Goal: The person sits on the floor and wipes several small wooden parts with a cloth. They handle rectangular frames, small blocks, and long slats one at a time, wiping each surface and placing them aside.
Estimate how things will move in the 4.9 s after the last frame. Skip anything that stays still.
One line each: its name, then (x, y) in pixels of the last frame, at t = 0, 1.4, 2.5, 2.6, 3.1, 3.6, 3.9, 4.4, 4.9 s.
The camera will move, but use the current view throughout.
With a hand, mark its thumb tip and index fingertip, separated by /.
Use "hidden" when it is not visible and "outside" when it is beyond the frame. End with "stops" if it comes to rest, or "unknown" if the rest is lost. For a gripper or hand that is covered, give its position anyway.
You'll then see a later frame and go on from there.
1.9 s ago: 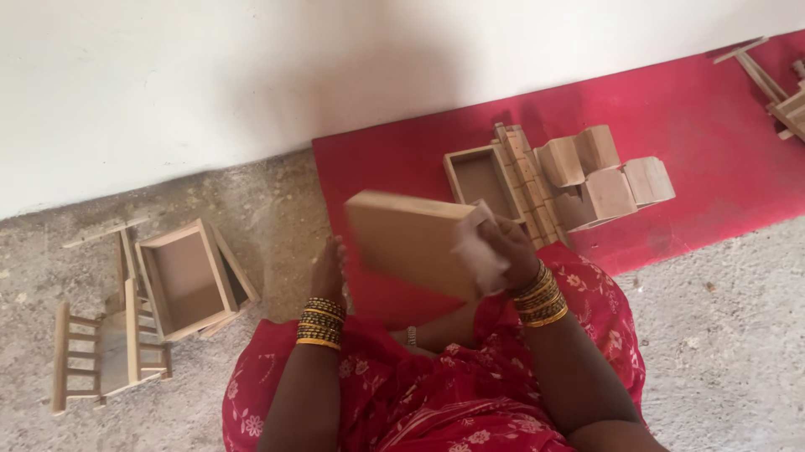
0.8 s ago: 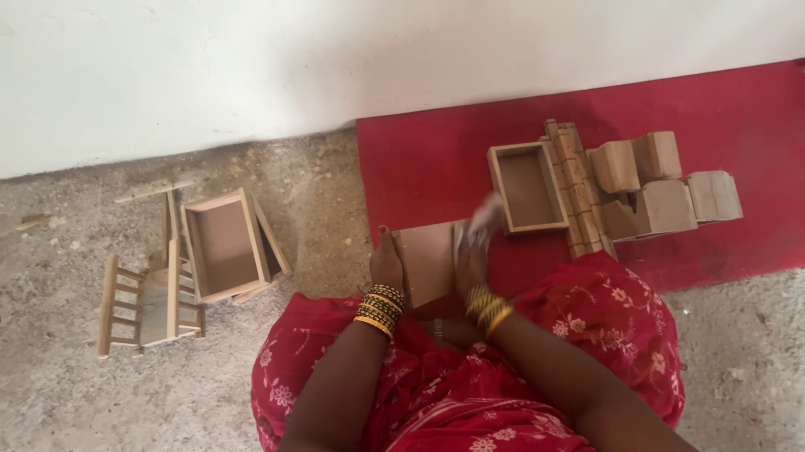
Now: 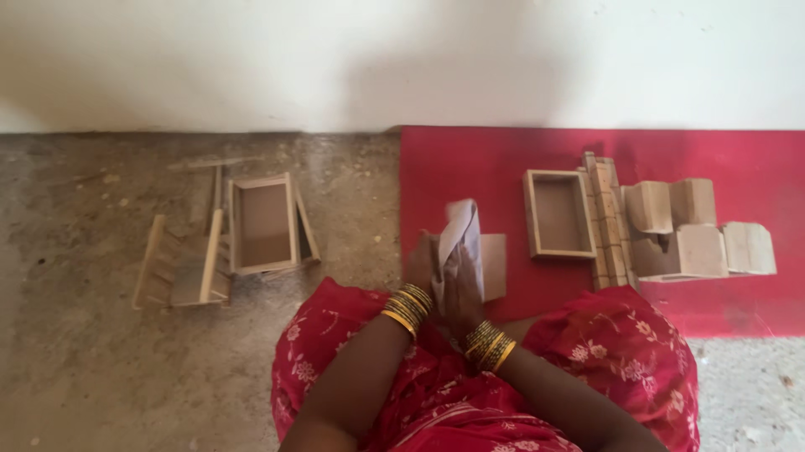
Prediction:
white wiping cloth: (458, 239) (462, 246) (483, 243) (480, 251) (491, 269) (533, 253) (666, 250) (617, 216) (562, 223)
shallow wooden tray: (468, 267) (455, 251) (460, 260) (455, 259) (353, 190) (252, 215) (260, 220) (267, 213) (267, 213)
left hand: (423, 232)/(448, 253) (439, 233)/(419, 203) (448, 234)/(433, 219) (442, 237)/(427, 218) (289, 201)/(274, 203) (247, 231)/(215, 241) (278, 281)/(245, 280) (320, 213)/(308, 216) (459, 228)/(451, 220)
right hand: (451, 271)/(458, 248) (452, 268)/(462, 266) (459, 242)/(465, 239) (453, 264)/(463, 269) (486, 264)/(492, 254) (545, 246)/(550, 235) (677, 241)/(679, 229) (624, 209)/(606, 219) (555, 228)/(564, 226)

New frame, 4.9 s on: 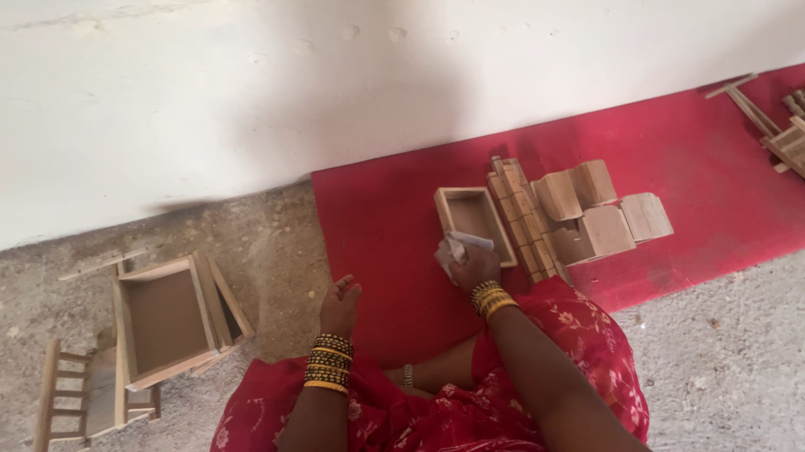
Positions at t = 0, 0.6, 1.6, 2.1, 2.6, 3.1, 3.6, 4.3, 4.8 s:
white wiping cloth: (458, 249) (457, 256) (434, 259) (419, 264) (411, 266) (388, 255) (373, 294) (486, 252) (482, 255)
deeper wooden tray: (475, 227) (407, 291) (409, 287) (401, 287) (386, 280) (376, 281) (372, 264) (417, 254) (429, 296)
left hand: (358, 282)/(351, 273) (340, 274)/(359, 282) (352, 274)/(362, 301) (352, 273)/(365, 299) (329, 279)/(355, 279) (322, 279)/(334, 269) (304, 299)/(338, 284) (332, 284)/(361, 286) (353, 296)/(357, 263)
right hand: (452, 255)/(462, 251) (476, 242)/(470, 233) (426, 258)/(438, 252) (414, 260)/(408, 252) (415, 251)/(418, 258) (376, 241)/(395, 228) (375, 300)/(383, 281) (503, 223)/(473, 221) (501, 227)/(465, 237)

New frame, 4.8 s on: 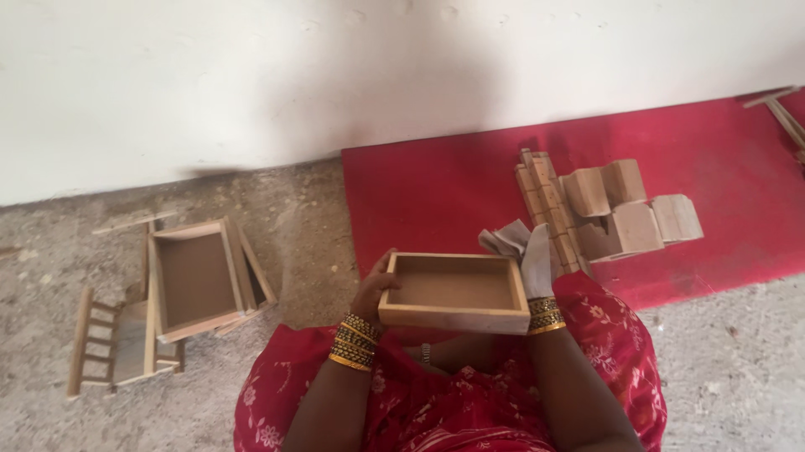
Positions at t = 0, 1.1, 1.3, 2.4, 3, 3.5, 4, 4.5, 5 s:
white wiping cloth: (525, 251) (535, 236) (445, 269) (427, 272) (433, 277) (544, 253) (489, 270) (470, 267) (468, 275)
deeper wooden tray: (454, 291) (429, 282) (428, 278) (435, 290) (435, 290) (434, 290) (346, 224) (107, 300) (106, 318)
left hand: (396, 280)/(398, 249) (407, 274)/(391, 233) (411, 260)/(392, 228) (417, 274)/(408, 247) (418, 273)/(407, 247) (421, 275)/(403, 244) (304, 251)/(260, 241) (71, 355)/(40, 406) (68, 372)/(61, 414)
right hand: (547, 225)/(508, 232) (534, 230)/(537, 223) (458, 270)/(452, 265) (429, 282)/(432, 275) (433, 279)/(433, 266) (552, 227)/(559, 228) (486, 258)/(492, 253) (463, 260)/(469, 254) (462, 269)/(466, 262)

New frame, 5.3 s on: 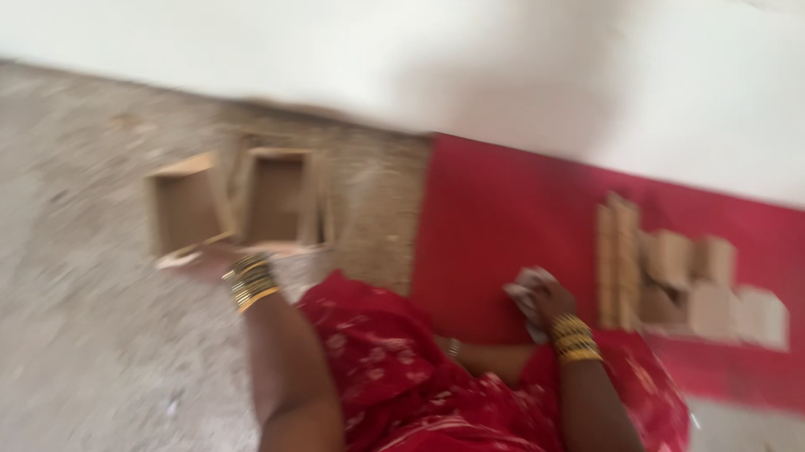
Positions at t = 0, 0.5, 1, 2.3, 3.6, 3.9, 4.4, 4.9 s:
white wiping cloth: (528, 296) (550, 295) (564, 301) (721, 320) (510, 260) (507, 261) (543, 275) (483, 266)
wooden toy truck body: (683, 291) (683, 291) (683, 291) (691, 289) (464, 251) (465, 251) (457, 261) (466, 275)
left hand: (154, 238)/(125, 267) (333, 216)/(334, 220) (422, 238)/(424, 230) (425, 244)/(427, 239) (472, 256)/(492, 269) (470, 249)/(496, 268) (453, 250)/(458, 257) (464, 257)/(453, 274)
right hand: (525, 278)/(526, 270) (566, 281)/(568, 275) (570, 288)/(575, 281) (717, 304)/(720, 304) (480, 267)/(491, 243) (492, 273)/(504, 255) (570, 275)/(562, 260) (497, 280)/(485, 263)

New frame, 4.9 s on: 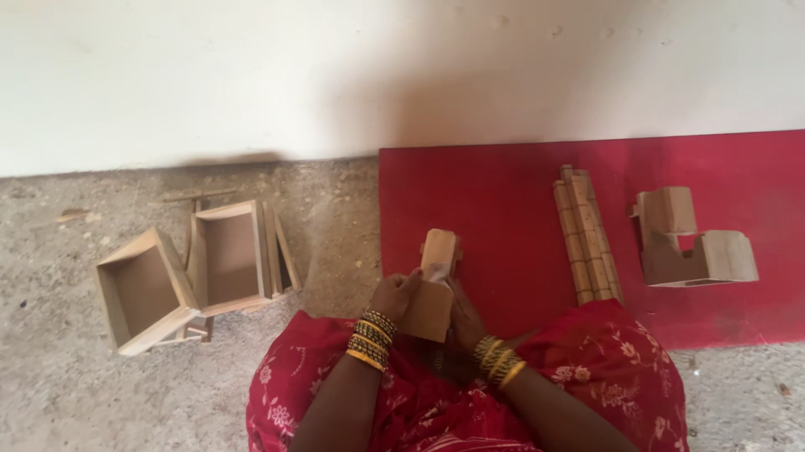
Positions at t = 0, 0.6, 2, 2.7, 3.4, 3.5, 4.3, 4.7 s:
white wiping cloth: (439, 276) (477, 278) (427, 305) (442, 267) (438, 257) (448, 260) (446, 260) (453, 248)
wooden toy truck body: (434, 285) (435, 275) (407, 281) (410, 298) (408, 288) (409, 279) (407, 277) (407, 273)
left hand: (418, 271)/(414, 290) (458, 320)/(428, 266) (408, 296)/(370, 253) (446, 345)/(448, 328) (419, 312)/(422, 283) (413, 310)/(410, 278) (408, 295)/(394, 263) (407, 310)/(396, 261)
right hand: (455, 289)/(442, 273) (484, 264)/(472, 261) (424, 321)/(417, 294) (428, 290)/(424, 279) (420, 284)/(425, 276) (439, 260)/(435, 265) (467, 253)/(459, 259) (457, 252)/(451, 243)

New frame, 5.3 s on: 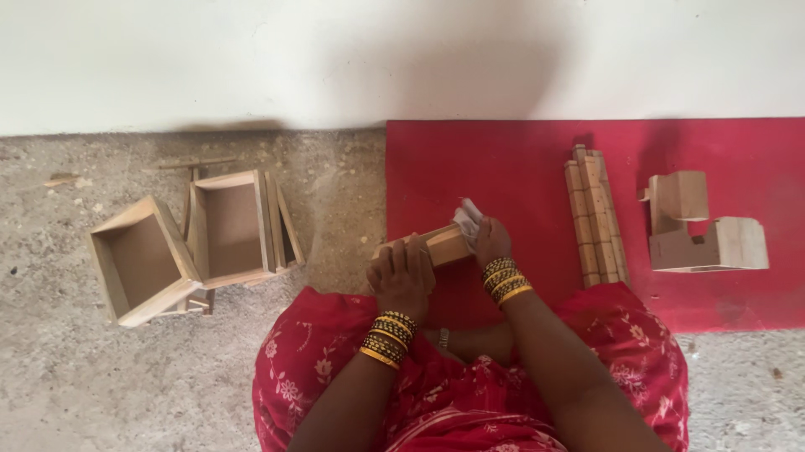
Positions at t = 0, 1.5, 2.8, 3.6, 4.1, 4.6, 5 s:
white wiping cloth: (468, 222) (467, 291) (709, 266) (547, 247) (532, 215) (532, 211) (532, 205)
wooden toy truck body: (425, 249) (191, 216) (190, 237) stops
wooden toy truck body: (698, 227) (698, 227) (697, 236) (488, 251) stops
left hand: (421, 278)/(413, 236) (209, 223)/(127, 211) (398, 275)/(376, 252) (445, 308)/(420, 247) (443, 274)/(434, 236) (444, 273)/(437, 241) (444, 278)/(436, 247)
right hand: (484, 213)/(478, 220) (462, 280)/(460, 280) (733, 247)/(725, 248) (542, 235)/(536, 246) (531, 206)/(528, 200) (522, 216)/(526, 211) (530, 202)/(537, 185)

